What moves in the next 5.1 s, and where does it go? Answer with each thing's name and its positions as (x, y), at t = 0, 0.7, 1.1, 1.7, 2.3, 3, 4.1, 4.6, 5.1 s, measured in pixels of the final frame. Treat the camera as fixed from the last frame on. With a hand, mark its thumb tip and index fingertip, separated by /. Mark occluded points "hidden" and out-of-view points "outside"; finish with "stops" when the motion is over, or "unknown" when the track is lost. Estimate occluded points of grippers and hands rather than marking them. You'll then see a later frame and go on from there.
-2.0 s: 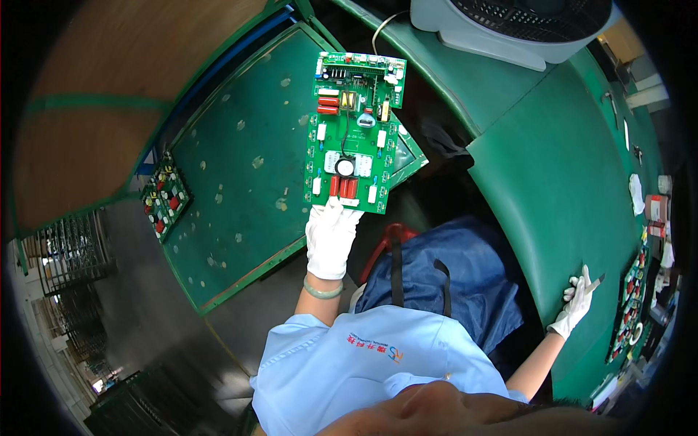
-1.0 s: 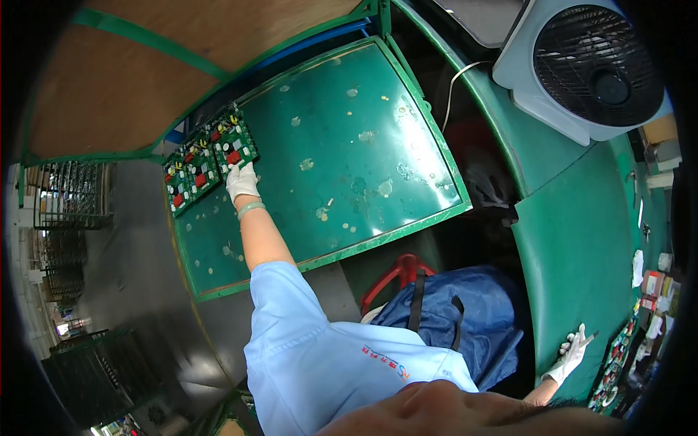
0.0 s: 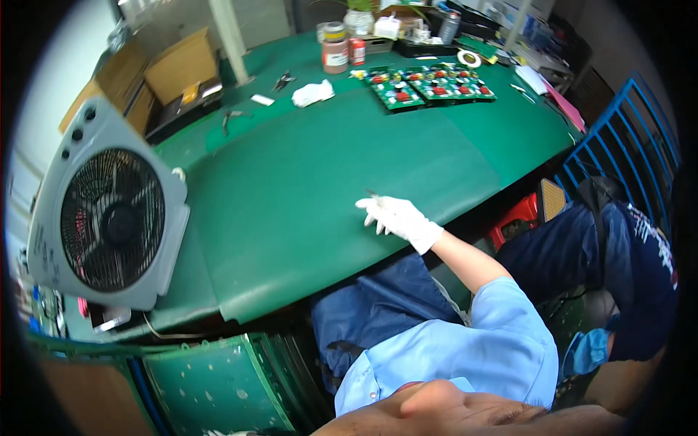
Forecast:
green circuit board with red capacitors: hidden (614, 309) (614, 309) (614, 309) (614, 309) (322, 130) (322, 205) (319, 214) (318, 216)
small flat blade with taped handle: (375, 198) (448, 271) (463, 298) (438, 247) hidden hidden (385, 142) (383, 147) (385, 150)
left hand: outside/(193, 434) (346, 185)/(344, 185) (354, 185)/(350, 190) (345, 181)/(352, 185) (291, 158)/(291, 153) (295, 163)/(285, 154) (261, 173)/(264, 173) (257, 179)/(261, 179) (258, 178)/(261, 178)
right hand: (369, 208)/(361, 208) (453, 273)/(450, 260) (463, 300)/(467, 287) (442, 245)/(438, 230) (377, 199)/(367, 195) (326, 148)/(320, 140) (368, 154)/(360, 152) (365, 160)/(359, 161) (368, 161)/(361, 163)

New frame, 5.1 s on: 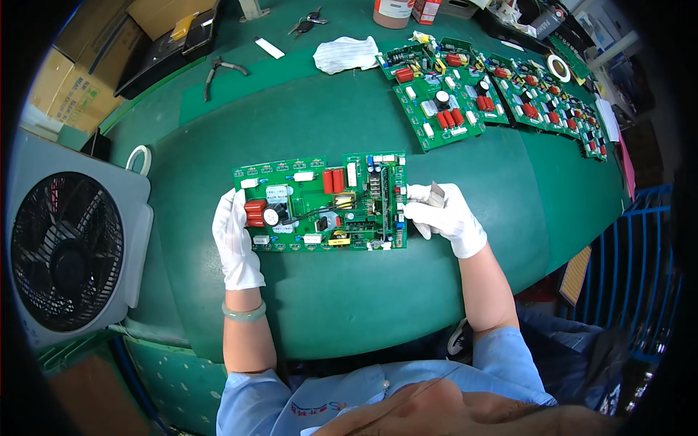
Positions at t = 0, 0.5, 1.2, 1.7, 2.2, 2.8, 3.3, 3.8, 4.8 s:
green circuit board with red capacitors: (322, 204) (316, 201) (315, 204) (315, 205) (317, 205) (324, 202) (334, 197) (352, 191) (363, 189)
small flat blade with taped handle: (435, 196) (435, 195) (432, 197) (431, 197) (430, 195) (433, 188) (436, 177) (440, 168) (440, 175)
left hand: (238, 196)/(245, 187) (231, 201)/(237, 187) (233, 197)/(242, 189) (234, 198)/(243, 190) (236, 196)/(243, 188) (237, 197)/(244, 190) (230, 205)/(245, 191) (247, 213)/(253, 197) (248, 208)/(267, 196)
right hand: (406, 208)/(394, 199) (404, 206)/(394, 199) (402, 211)/(388, 197) (402, 210)/(388, 196) (401, 210)/(390, 198) (403, 202)/(394, 190) (411, 189)/(403, 178) (418, 179)/(411, 171) (421, 181)/(415, 168)

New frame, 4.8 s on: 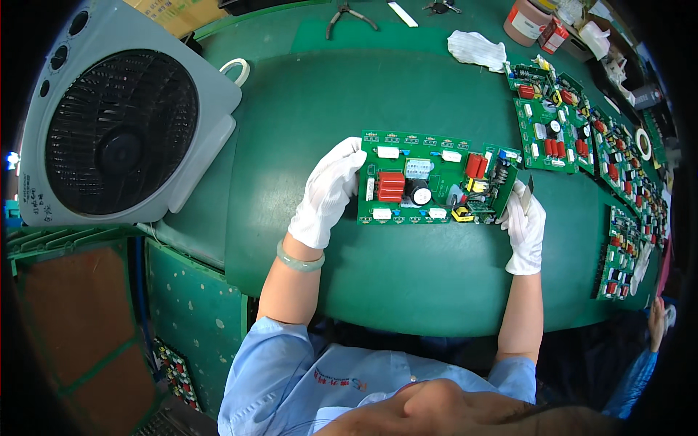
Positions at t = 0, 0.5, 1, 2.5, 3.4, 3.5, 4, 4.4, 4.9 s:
green circuit board with red capacitors: (438, 180) (434, 183) (436, 184) (429, 180) (423, 173) (426, 176) (424, 173) (425, 176) (429, 181)
small flat blade with taped handle: (527, 195) hidden hidden hidden hidden hidden hidden hidden (504, 180)
left hand: (357, 152)/(376, 149) (352, 149)/(367, 139) (366, 144)/(362, 158) (355, 137)/(349, 142) (353, 133)/(345, 128) (355, 132)/(347, 130) (354, 129)/(347, 126) (354, 132)/(350, 129) (356, 130)/(353, 137)
right hand: (511, 193)/(507, 179) (505, 198)/(505, 181) (491, 185)/(488, 175) (482, 174)/(485, 175) (483, 172)/(486, 172) (483, 174)/(486, 173) (483, 174)/(487, 172) (482, 173)/(486, 168) (502, 185)/(520, 166)

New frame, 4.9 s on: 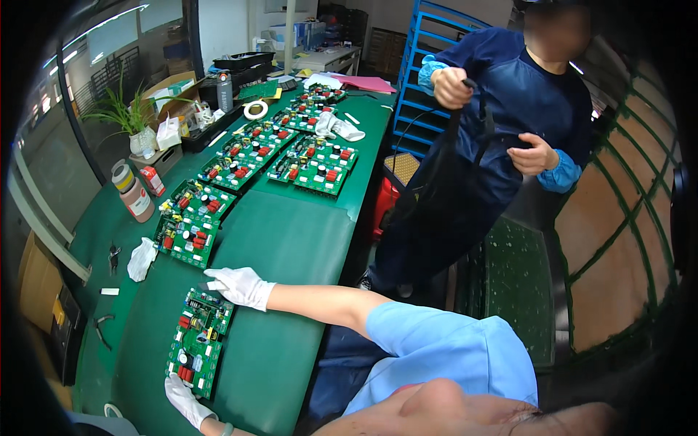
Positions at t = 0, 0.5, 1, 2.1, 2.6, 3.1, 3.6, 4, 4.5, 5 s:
right hand: (220, 287)/(207, 271) (232, 288)/(218, 284) (231, 290)/(219, 284) (232, 288)/(218, 282) (231, 287)/(219, 283) stops

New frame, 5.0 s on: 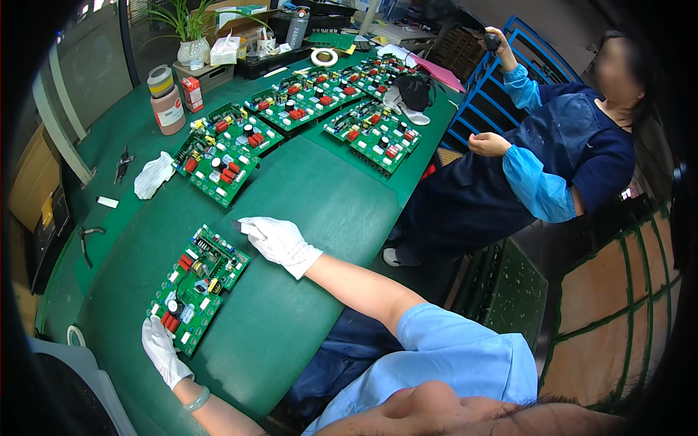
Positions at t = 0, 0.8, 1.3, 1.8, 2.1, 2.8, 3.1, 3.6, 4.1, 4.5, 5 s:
green circuit board with red capacitors: (199, 289) (199, 289) (199, 289) (199, 289) (199, 289) (199, 289) (200, 289) (203, 288) (204, 287) (209, 279) (211, 279)
small flat blade with taped handle: (246, 228) (248, 226) (251, 225) (327, 178) (343, 152) (303, 175) (273, 194) (234, 222) (242, 214) (254, 200) (257, 199)
left hand: (153, 314)/(160, 321) (153, 313)/(161, 323) (153, 311)/(162, 320) (151, 312)/(162, 321) (158, 308)/(166, 313) (154, 311)/(164, 320) (149, 315)/(164, 330) (154, 314)/(168, 322) (152, 310)/(160, 303) (153, 307)/(161, 297) (156, 303)/(164, 297)
right hand: (252, 235)/(245, 225) (252, 236)/(246, 224) (253, 235)/(248, 221) (325, 193)/(319, 212) (340, 141)/(315, 152) (289, 181)/(304, 169) (262, 209)/(257, 215) (225, 234)/(224, 230) (235, 235)/(231, 227) (243, 221)/(235, 215) (244, 220)/(233, 214)

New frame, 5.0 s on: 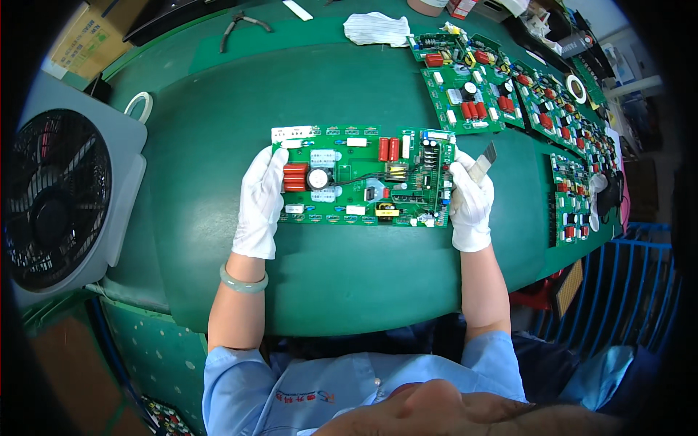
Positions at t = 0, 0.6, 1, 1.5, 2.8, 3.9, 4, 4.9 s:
small flat blade with taped handle: (483, 162) (485, 170) (481, 170) (482, 170) (476, 163) (457, 160) stops
left hand: (281, 149)/(294, 149) (277, 154)/(290, 150) (277, 157)/(289, 151) (279, 158)/(288, 152) (266, 168)/(294, 165) (287, 157)/(291, 173) (274, 161)/(272, 165) (295, 208)/(309, 146)

